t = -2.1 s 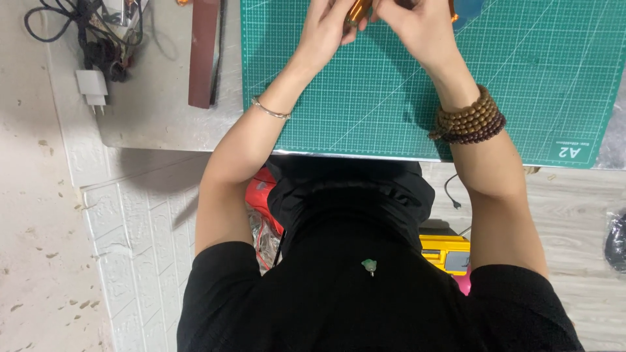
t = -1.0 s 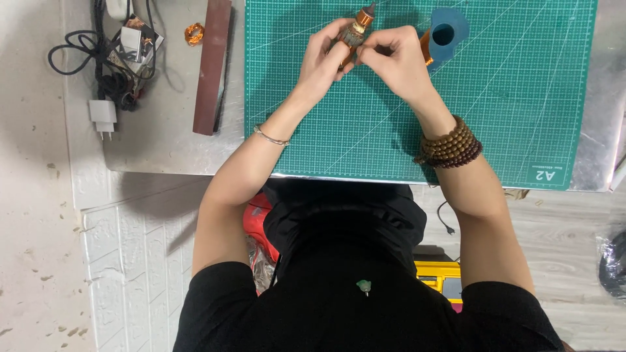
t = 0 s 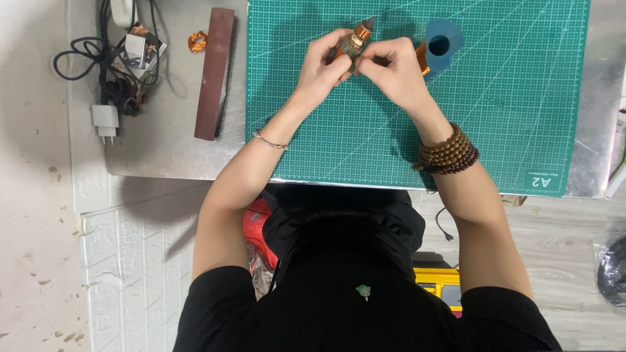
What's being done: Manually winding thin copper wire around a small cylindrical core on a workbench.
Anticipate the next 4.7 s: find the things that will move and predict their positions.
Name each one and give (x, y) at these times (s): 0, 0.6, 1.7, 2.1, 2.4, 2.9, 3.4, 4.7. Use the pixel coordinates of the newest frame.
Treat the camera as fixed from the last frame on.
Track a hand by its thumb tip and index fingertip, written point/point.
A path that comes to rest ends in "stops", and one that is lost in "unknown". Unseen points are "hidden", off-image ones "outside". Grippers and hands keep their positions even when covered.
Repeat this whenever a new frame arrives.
left hand: (350, 60)/(365, 44) (360, 49)/(370, 47) (351, 39)/(366, 37) (362, 56)/(367, 37) (360, 50)/(363, 30) (354, 44)/(362, 32) (359, 50)/(367, 34) (357, 48)/(362, 27)

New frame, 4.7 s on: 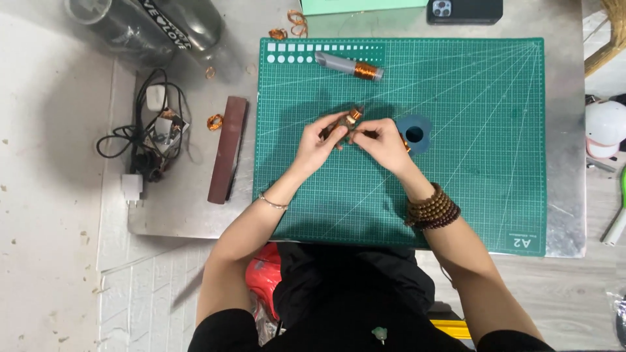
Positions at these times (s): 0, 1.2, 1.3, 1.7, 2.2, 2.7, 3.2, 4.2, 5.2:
left hand: (346, 130)/(350, 113) (339, 126)/(354, 122) (342, 126)/(354, 123) (353, 131)/(356, 113) (347, 126)/(352, 110) (339, 125)/(347, 128) (344, 128)/(354, 112) stops

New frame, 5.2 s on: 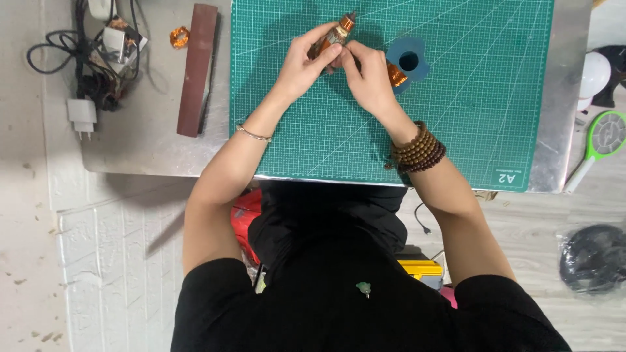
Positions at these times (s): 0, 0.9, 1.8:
left hand: (342, 48)/(344, 24) (339, 43)/(346, 32) (333, 45)/(342, 45)

